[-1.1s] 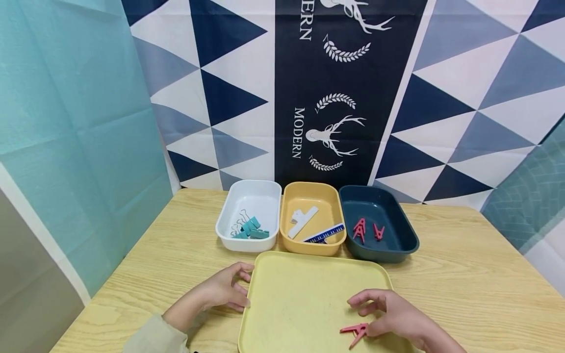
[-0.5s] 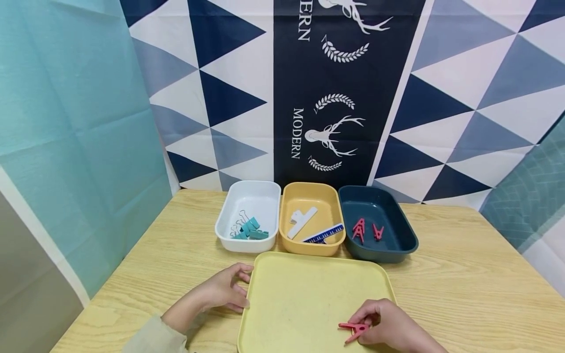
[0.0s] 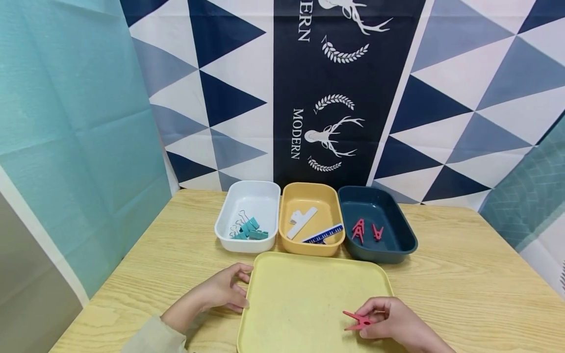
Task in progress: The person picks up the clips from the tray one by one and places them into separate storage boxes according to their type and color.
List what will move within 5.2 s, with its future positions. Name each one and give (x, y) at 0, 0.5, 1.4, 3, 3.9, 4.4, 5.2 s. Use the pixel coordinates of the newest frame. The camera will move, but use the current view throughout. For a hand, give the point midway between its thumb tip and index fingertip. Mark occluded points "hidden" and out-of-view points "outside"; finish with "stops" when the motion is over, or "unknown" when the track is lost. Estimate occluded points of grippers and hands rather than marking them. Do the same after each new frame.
red plastic clothespin: (359, 322) (362, 303) (371, 283) (383, 253) (389, 235) (388, 226) (380, 222)
right hand: (367, 325) (368, 303) (380, 281) (392, 250) (399, 234) (398, 223) (393, 216)

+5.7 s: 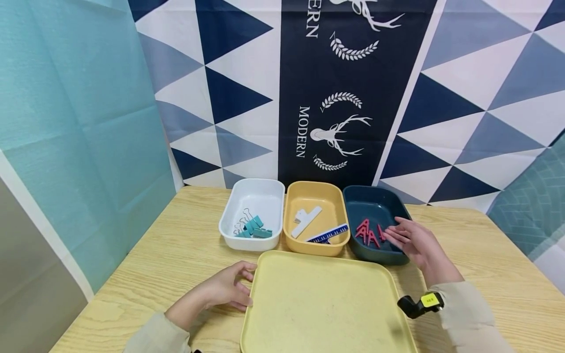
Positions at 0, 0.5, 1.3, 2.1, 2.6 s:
right hand: (405, 221) (406, 222) (404, 230) (406, 250) (409, 265)

